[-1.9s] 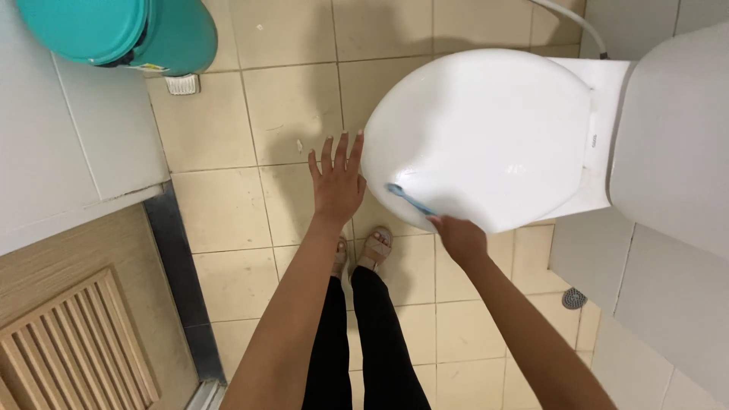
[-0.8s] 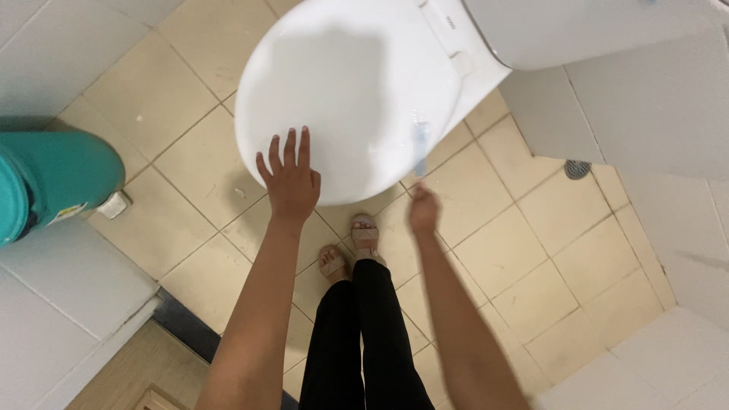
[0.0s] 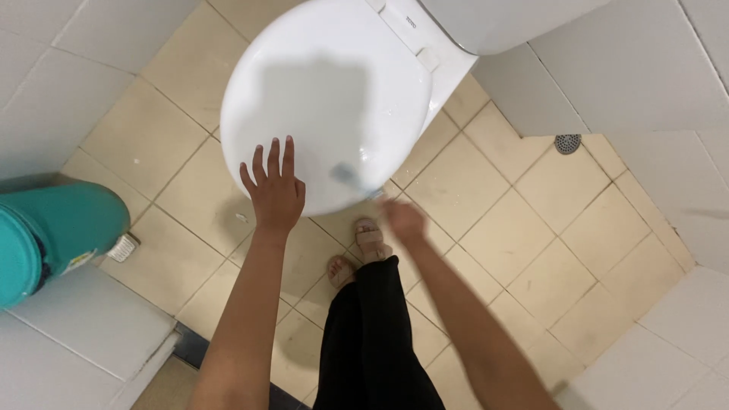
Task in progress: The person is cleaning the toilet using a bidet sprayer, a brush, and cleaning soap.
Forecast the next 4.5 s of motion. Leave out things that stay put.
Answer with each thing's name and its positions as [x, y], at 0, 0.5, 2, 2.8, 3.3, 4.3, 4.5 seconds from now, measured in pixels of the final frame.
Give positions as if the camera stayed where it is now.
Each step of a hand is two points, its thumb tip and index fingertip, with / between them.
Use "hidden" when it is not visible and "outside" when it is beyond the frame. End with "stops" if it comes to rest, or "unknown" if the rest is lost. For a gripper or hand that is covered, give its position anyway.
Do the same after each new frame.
blue toothbrush: [363, 187] [402, 101] [439, 66] [394, 54] [464, 96] [462, 41] [471, 36]
left hand: [293, 182]/[289, 141] [333, 122]/[335, 76] [352, 88]/[367, 39] [349, 86]/[360, 35] [350, 84]/[361, 33] [350, 82]/[366, 28] [343, 82]/[360, 27]
right hand: [379, 202]/[387, 210] [413, 125]/[414, 147] [449, 91]/[451, 122] [411, 70]/[429, 97] [468, 108]/[473, 137] [481, 65]/[492, 88] [488, 71]/[497, 91]

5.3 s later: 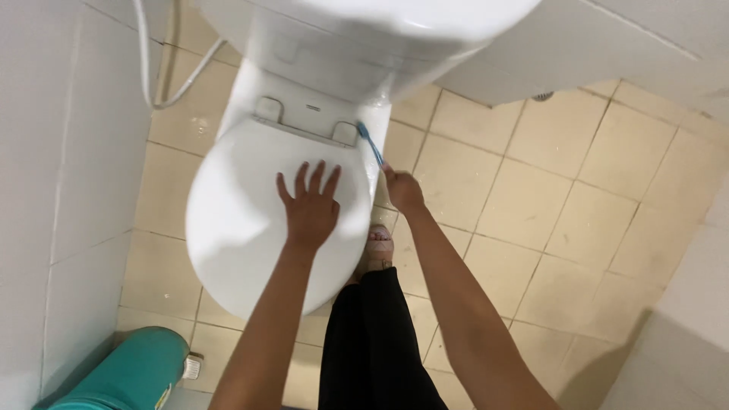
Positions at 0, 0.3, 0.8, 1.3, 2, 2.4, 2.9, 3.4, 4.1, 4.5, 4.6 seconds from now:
blue toothbrush: [372, 146] [363, 169] [380, 147] [404, 192] [345, 94] [295, 82] [312, 82] [323, 79] [353, 100] [377, 175] [377, 171]
left hand: [330, 201]/[335, 168] [335, 187]/[342, 153] [328, 184]/[338, 146] [275, 177]/[290, 140] [264, 173]/[272, 133] [255, 171]/[256, 127] [240, 164]/[246, 121] [256, 160]/[269, 118] [253, 152]/[263, 110] [253, 157]/[264, 115] [263, 161]/[275, 120]
right hand: [384, 165]/[391, 195] [377, 182]/[376, 200] [384, 167]/[373, 192] [406, 201]/[404, 231] [358, 119]/[365, 130] [312, 96]/[321, 102] [333, 97]/[333, 116] [337, 93]/[347, 116] [365, 106]/[379, 133] [384, 191]/[386, 216] [384, 180]/[387, 210]

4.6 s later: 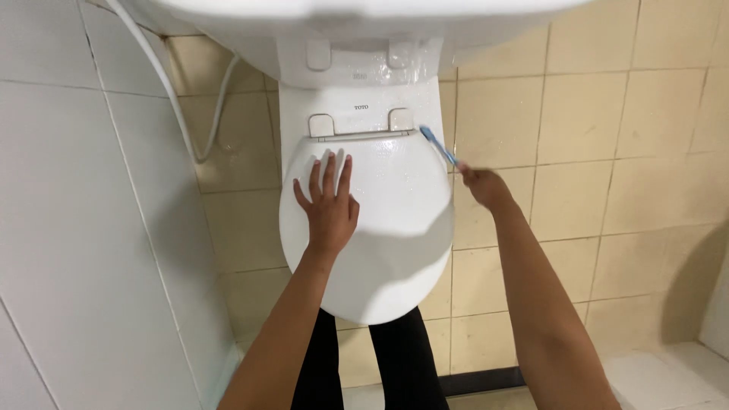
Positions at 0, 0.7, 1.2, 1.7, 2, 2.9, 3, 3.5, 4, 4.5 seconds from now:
blue toothbrush: [442, 150] [425, 160] [401, 153] [370, 145] [427, 122] [447, 172] [411, 164] [353, 184] [344, 213] [338, 233]
left hand: [348, 196]/[347, 157] [346, 189]/[344, 152] [329, 234]/[317, 201] [322, 235]/[309, 201] [310, 240]/[294, 204] [313, 226]/[300, 188] [315, 225]/[302, 187] [316, 225]/[305, 187] [330, 217]/[332, 183] [333, 198]/[341, 161]
right hand: [455, 158]/[466, 183] [436, 185]/[434, 200] [411, 182]/[413, 199] [381, 178]/[386, 194] [411, 147]/[405, 170] [434, 196]/[422, 209] [404, 196]/[396, 215] [368, 217]/[368, 231] [364, 230]/[366, 242] [365, 242]/[377, 257]

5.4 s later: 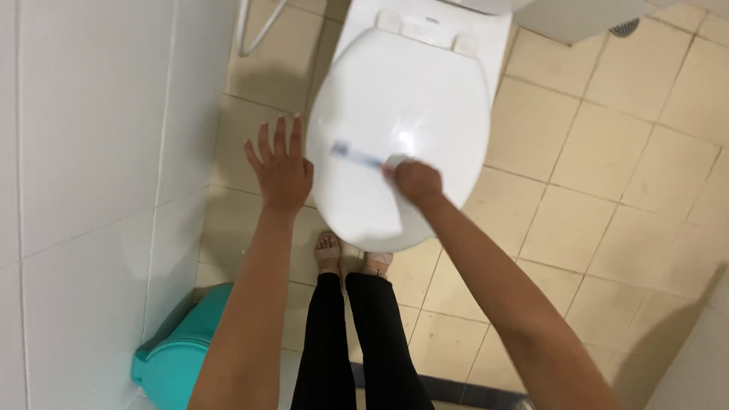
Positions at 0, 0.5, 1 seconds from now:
blue toothbrush: [363, 159] [358, 186] [376, 179]
right hand: [391, 156]/[410, 180] [386, 171]/[408, 184] [403, 184]/[417, 196]

